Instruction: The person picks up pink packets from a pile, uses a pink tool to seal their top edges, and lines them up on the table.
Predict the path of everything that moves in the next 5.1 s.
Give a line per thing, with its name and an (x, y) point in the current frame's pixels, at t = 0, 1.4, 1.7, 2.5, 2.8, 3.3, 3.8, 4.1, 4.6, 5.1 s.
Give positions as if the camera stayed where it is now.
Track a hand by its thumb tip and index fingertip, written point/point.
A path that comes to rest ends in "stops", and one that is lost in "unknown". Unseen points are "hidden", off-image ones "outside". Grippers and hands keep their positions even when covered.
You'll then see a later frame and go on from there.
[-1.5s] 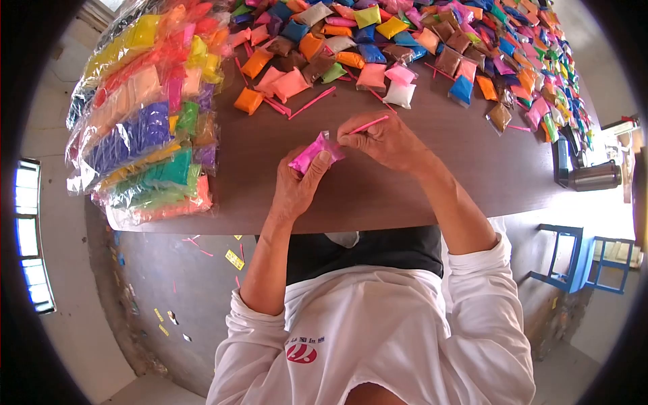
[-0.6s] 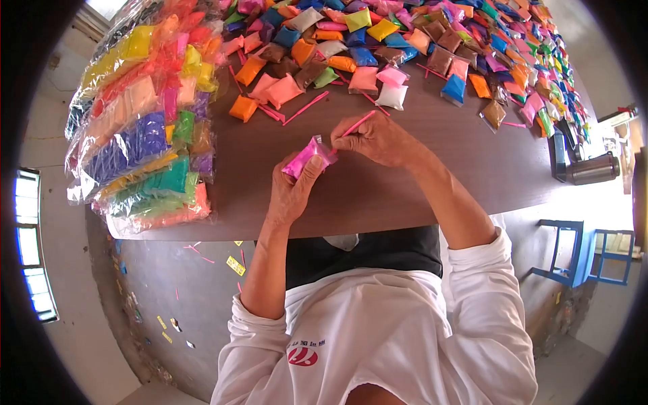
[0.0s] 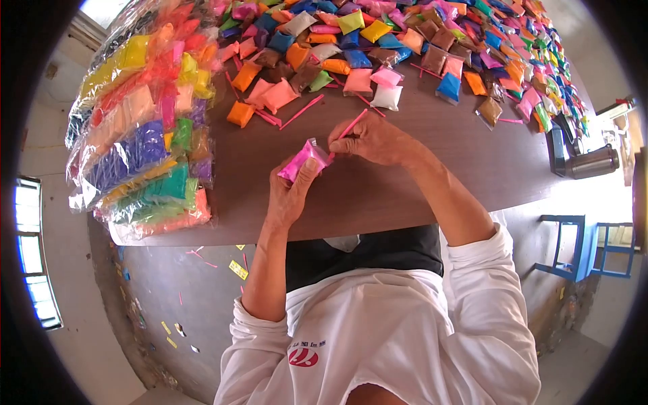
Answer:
right hand: (330, 149)/(331, 150) (332, 141)/(334, 145) (333, 139)/(333, 143) (334, 139)/(334, 143) (332, 140)/(331, 142) (333, 138)/(332, 139) (335, 135)/(333, 138) (332, 138)/(332, 142) (330, 150)/(330, 146) (334, 159)/(336, 164)

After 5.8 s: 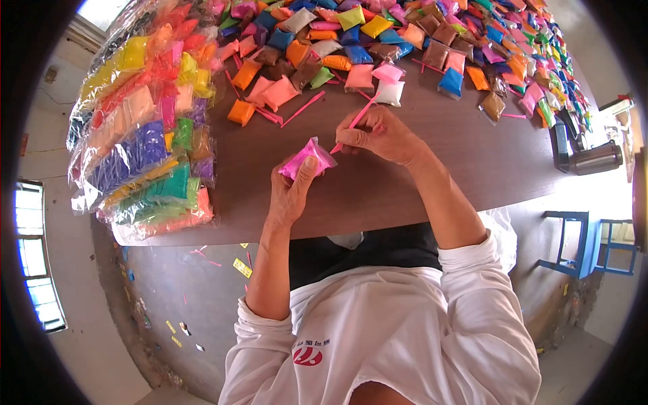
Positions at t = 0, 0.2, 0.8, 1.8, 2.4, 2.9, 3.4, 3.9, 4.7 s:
right hand: (339, 138)/(341, 144) (336, 140)/(337, 144) (335, 154)/(337, 154) (335, 141)/(336, 142) (334, 145)/(335, 143) (335, 145)/(336, 145) (342, 132)/(342, 133) (336, 138)/(339, 143) (334, 147)/(334, 146)

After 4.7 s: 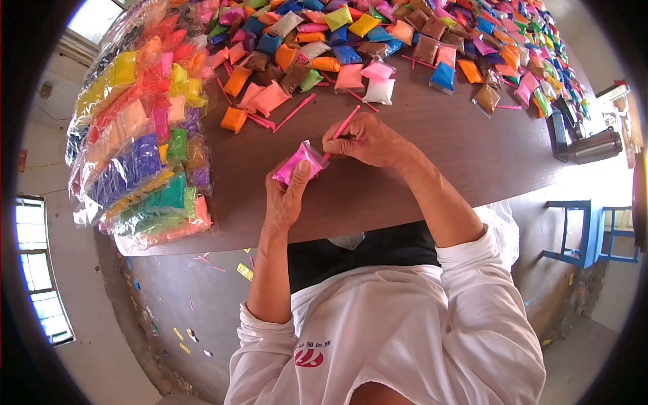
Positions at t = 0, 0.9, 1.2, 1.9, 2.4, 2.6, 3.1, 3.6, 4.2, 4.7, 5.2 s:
pink clay packet: (301, 164) (300, 165) (300, 164) (302, 164) (304, 167) (306, 166) (301, 164) (301, 166) (271, 131) (228, 172) (226, 171)
thin pink plastic tool: (341, 131) (326, 139) (323, 140) (316, 142) (317, 156) (320, 157) (404, 126) (457, 133) stops
left hand: (305, 162)/(309, 166) (302, 162)/(309, 166) (302, 162)/(310, 165) (306, 163)/(311, 165) (313, 165)/(313, 166) (319, 166)/(316, 164) (303, 161)/(311, 168) (303, 163)/(310, 163) (325, 174)/(313, 185) (322, 182)/(324, 165) (319, 181)/(316, 162)
right hand: (324, 150)/(325, 149) (327, 158)/(326, 158) (322, 153)/(324, 160) (315, 151)/(318, 159) (327, 167)/(326, 170) (334, 168)/(339, 161) (405, 139)/(402, 146) (373, 157)/(378, 146) (278, 123)/(283, 123) (233, 163)/(230, 147) (227, 174)/(223, 160)

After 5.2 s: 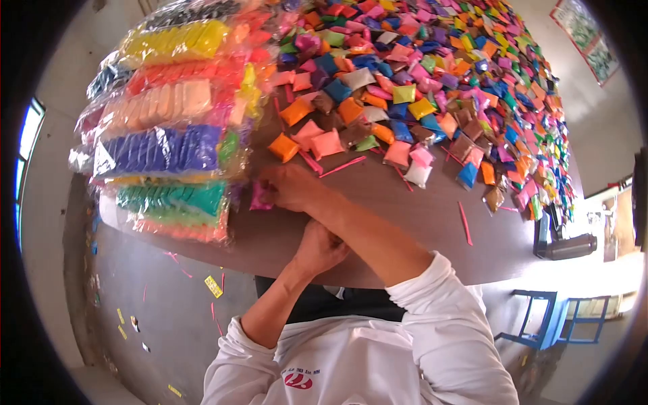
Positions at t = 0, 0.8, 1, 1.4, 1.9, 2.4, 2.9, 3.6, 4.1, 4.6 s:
pink clay packet: (488, 140) (488, 140) (488, 140) (490, 141) (492, 142) (365, 216) (344, 210) (336, 220) (342, 224) (307, 183)
left hand: (357, 238)/(359, 220) (364, 233)/(355, 238) (363, 233)/(353, 236) (366, 232)/(354, 237) (364, 229)/(354, 234) (366, 231)/(355, 231) (355, 223)/(348, 234) (333, 211)/(341, 225) (342, 213)/(347, 227) (358, 231)/(350, 233)
right hand: (265, 198)/(264, 183) (419, 172)/(425, 163) (419, 168)/(427, 159) (497, 161)/(502, 156) (505, 155)/(504, 153) (388, 229)/(381, 239) (364, 216)/(356, 222) (349, 225)/(347, 227) (347, 223)/(342, 221) (317, 182)/(324, 188)

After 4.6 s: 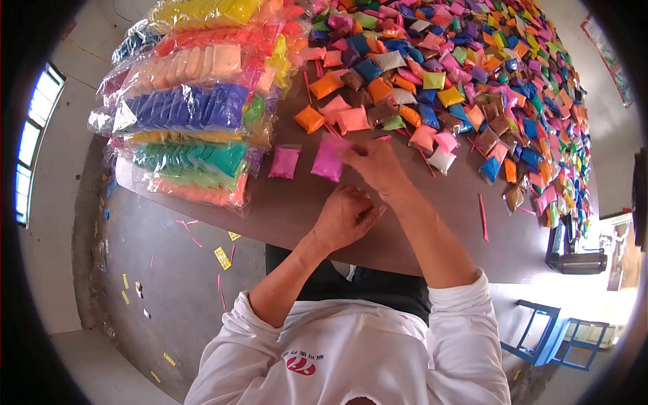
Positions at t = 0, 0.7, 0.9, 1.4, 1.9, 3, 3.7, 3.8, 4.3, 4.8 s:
pink clay packet: (330, 157) (310, 165) stops
pink clay packet: (415, 69) (415, 69) (415, 69) (415, 69) (406, 68) (393, 188) (390, 179) (391, 159) (346, 172) (342, 172)
left hand: (377, 208)/(369, 210) (372, 220)/(378, 203) (373, 222)/(379, 205) (379, 212)/(370, 216) (380, 211)/(369, 216) (385, 210)/(371, 212) (379, 205)/(365, 216) (380, 208)/(367, 214) (379, 212)/(373, 210) (380, 238)/(370, 240)
right hand: (341, 154)/(347, 162) (314, 168)/(319, 160) (315, 168)/(319, 160) (408, 86)/(408, 79) (403, 76)/(407, 67) (402, 188)/(392, 178) (396, 174)/(392, 174) (391, 156)/(388, 160) (348, 165)/(357, 152) (347, 166)/(355, 155)

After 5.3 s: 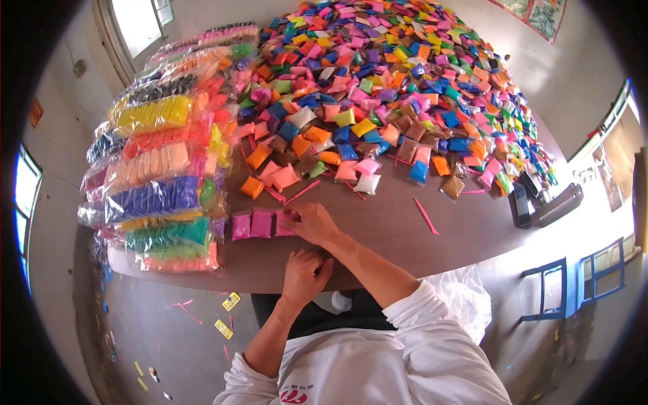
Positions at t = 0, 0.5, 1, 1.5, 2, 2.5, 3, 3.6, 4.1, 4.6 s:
pink clay packet: hidden hidden (381, 111) (383, 113) (371, 150) (350, 213) (327, 240) (329, 244) (325, 223) (310, 219)
left hand: (329, 263)/(321, 268) (334, 254)/(323, 267) (333, 256)/(320, 269) (332, 256)/(321, 269) (331, 254)/(319, 267) (330, 252)/(321, 265) (322, 251)/(320, 259) (327, 256)/(320, 264) (331, 262)/(325, 264) (330, 262)/(325, 264)
right hand: (288, 221)/(286, 207) (383, 124)/(384, 117) (380, 114)/(383, 107) (382, 121)/(386, 112) (380, 149)/(372, 146) (349, 216)/(345, 209) (339, 255)/(320, 244) (334, 243)/(336, 223) (326, 222)/(329, 213) (309, 216)/(314, 205)

